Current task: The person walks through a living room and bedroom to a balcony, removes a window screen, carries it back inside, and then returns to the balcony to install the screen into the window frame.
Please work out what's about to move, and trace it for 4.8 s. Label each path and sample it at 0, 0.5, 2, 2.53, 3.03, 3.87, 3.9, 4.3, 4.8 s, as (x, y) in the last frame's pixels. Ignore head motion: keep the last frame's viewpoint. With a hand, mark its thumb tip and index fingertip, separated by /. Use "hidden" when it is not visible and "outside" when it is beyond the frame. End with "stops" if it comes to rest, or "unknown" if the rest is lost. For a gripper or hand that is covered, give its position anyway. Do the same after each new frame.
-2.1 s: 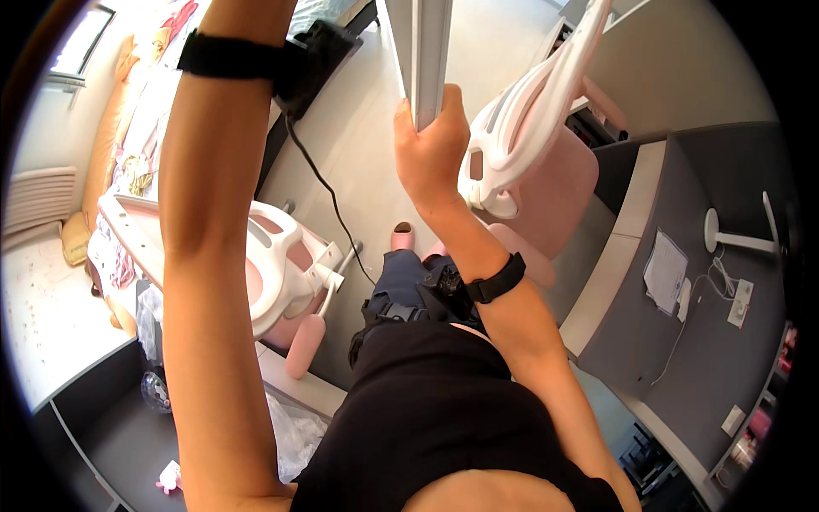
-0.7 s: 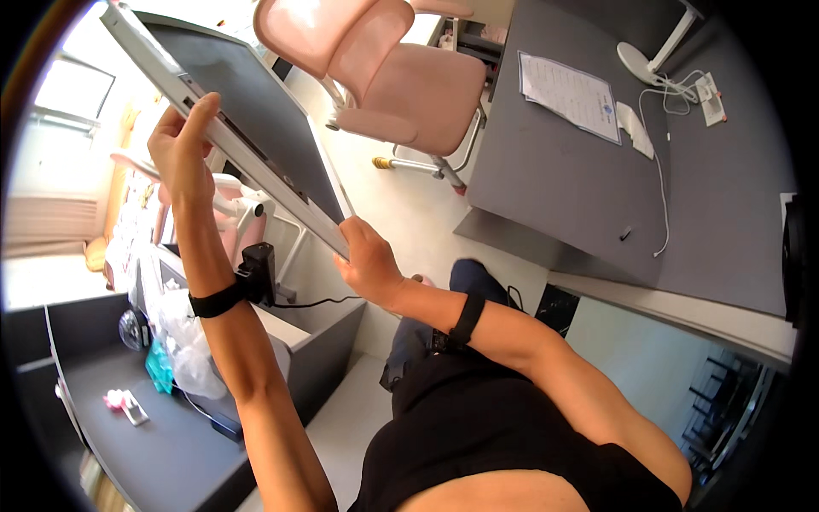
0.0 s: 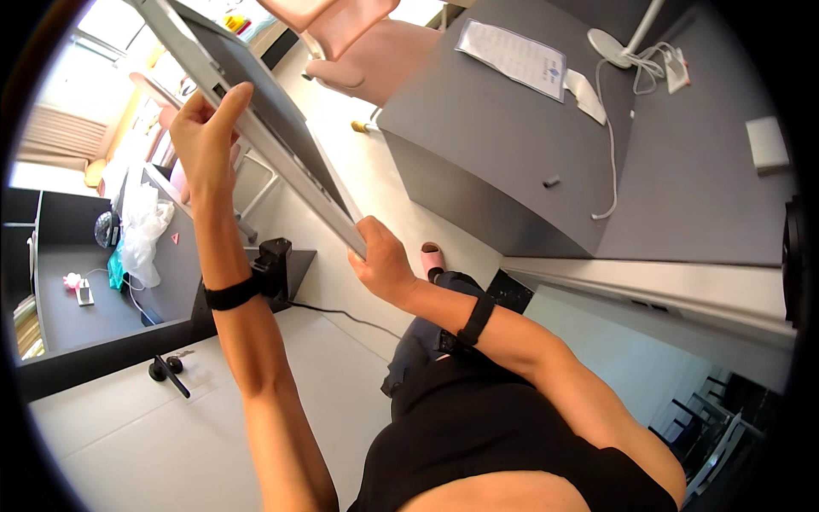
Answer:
gray-framed mesh window screen: (266, 115) (428, 295) (701, 448) (743, 405) (768, 370) hidden hidden hidden hidden
left hand: (239, 88)/(236, 85) (429, 272)/(399, 265) (715, 455)/(708, 454) (751, 404)/(742, 411) unknown
right hand: (351, 251)/(360, 237) (470, 348)/(480, 339) (677, 439)/(681, 434) (718, 404)/(722, 399) (749, 370)/(751, 367) (781, 325)/(780, 324) (782, 322)/(781, 321) unknown

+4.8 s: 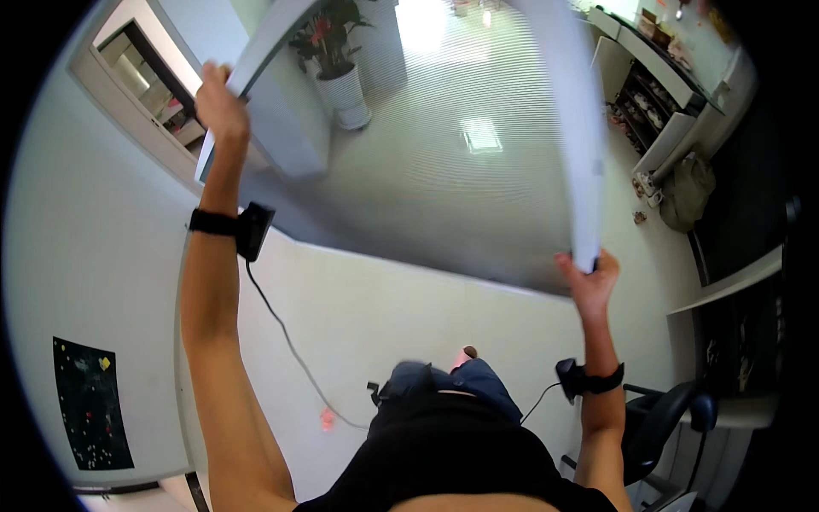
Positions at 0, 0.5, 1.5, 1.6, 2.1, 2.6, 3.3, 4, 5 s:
gray-framed mesh window screen: (416, 147) (508, 56) outside outside (543, 1) outside outside outside outside
left hand: (204, 62)/(235, 73) outside outside outside outside outside outside outside outside
right hand: (558, 252)/(572, 259) (599, 97)/(609, 104) (602, 17)/(607, 24) (601, 13)/(607, 20) (614, 27)/(621, 32) (576, 5)/(583, 10) outside outside outside

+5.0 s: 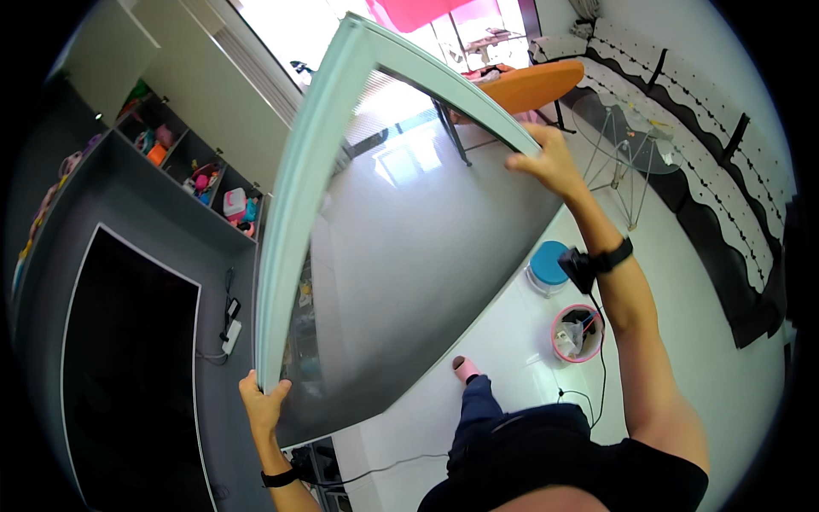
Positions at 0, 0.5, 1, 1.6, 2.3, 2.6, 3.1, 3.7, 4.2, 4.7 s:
gray-framed mesh window screen: (403, 237) (343, 163) (343, 113) (351, 89) (372, 52) (371, 47) (361, 32) (352, 24) (339, 31) (326, 21)
left hand: (284, 380)/(274, 381) (281, 202)/(275, 212) (314, 122)/(309, 131) (337, 89)/(336, 95) (374, 46)/(372, 50) (380, 42)/(377, 46) (348, 39)/(345, 40) (330, 56)/(333, 59) (320, 58)/(323, 62) (320, 44)/(323, 47)
right hand: (505, 165)/(510, 146) (471, 143)/(478, 140) (382, 132)/(386, 132) (350, 107)/(353, 104) (390, 86)/(395, 78) (398, 75)/(403, 74) (383, 49)/(385, 50) (382, 39)/(383, 40) (370, 38)/(372, 39) (371, 34)/(374, 37)

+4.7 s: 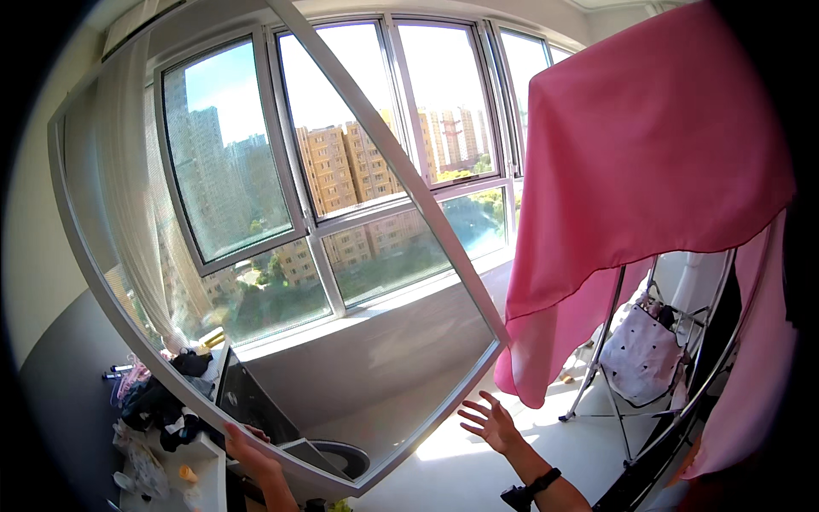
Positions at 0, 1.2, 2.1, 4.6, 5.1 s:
gray-framed mesh window screen: (262, 243) (335, 177) (346, 159) (378, 269) (363, 266)
left hand: (222, 423)/(243, 432) (294, 252)/(295, 258) (319, 221)/(318, 227) (311, 242)/(305, 238) (259, 248)/(245, 250)
right hand: (498, 400)/(483, 392) (418, 301)/(415, 306) (419, 262)/(415, 265) unknown

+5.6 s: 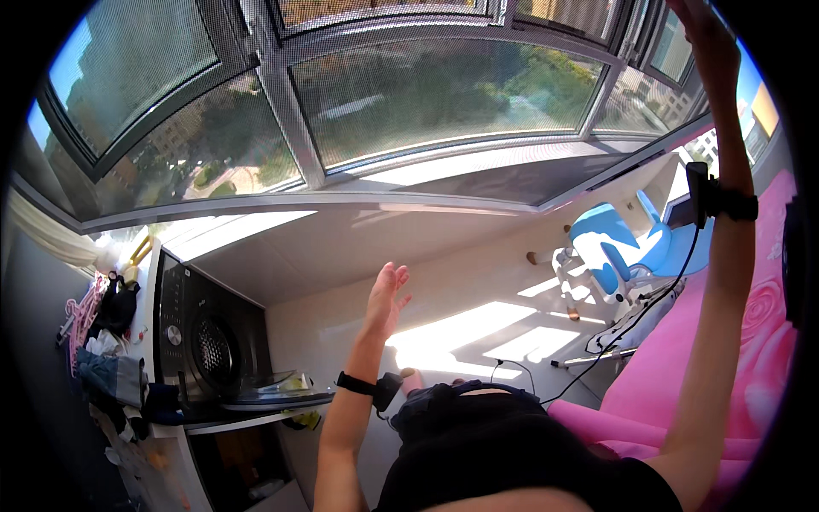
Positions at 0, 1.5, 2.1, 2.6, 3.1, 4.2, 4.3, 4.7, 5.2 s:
gray-framed mesh window screen: (371, 58) outside outside outside outside outside outside outside outside
left hand: (390, 268)/(393, 263) (349, 219)/(352, 212) (355, 128)/(350, 128) (359, 88)/(356, 79) (338, 71)/(334, 64) (334, 36)/(333, 32) (336, 35)/(335, 31) (332, 31)/(336, 27) (327, 28)/(335, 25)
right hand: outside/(687, 10) (562, 45)/(554, 60) outside/(534, 9) outside outside outside outside outside (431, 18)/(427, 3)

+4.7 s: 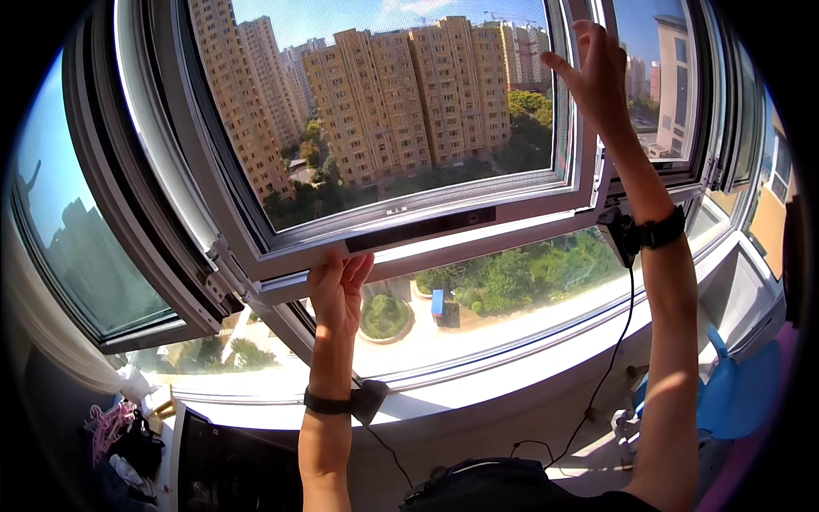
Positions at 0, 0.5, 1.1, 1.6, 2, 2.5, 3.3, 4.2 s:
gray-framed mesh window screen: (377, 70) (383, 117) (378, 119) (382, 119) (388, 122) (386, 126) (406, 100) (391, 113)
left hand: (333, 252)/(339, 244) (325, 244)/(337, 240) (349, 236)/(346, 227) (396, 203)/(390, 197) (387, 198)/(387, 196) (391, 200)/(397, 194) (386, 203)/(385, 202) (359, 205)/(365, 199)
right hand: (545, 50)/(577, 25) (486, 214)/(478, 190) (479, 195)/(475, 182) (477, 195)/(472, 177) (494, 189)/(496, 173) (500, 181)/(503, 173) (512, 182)/(508, 177) (505, 184)/(508, 174)

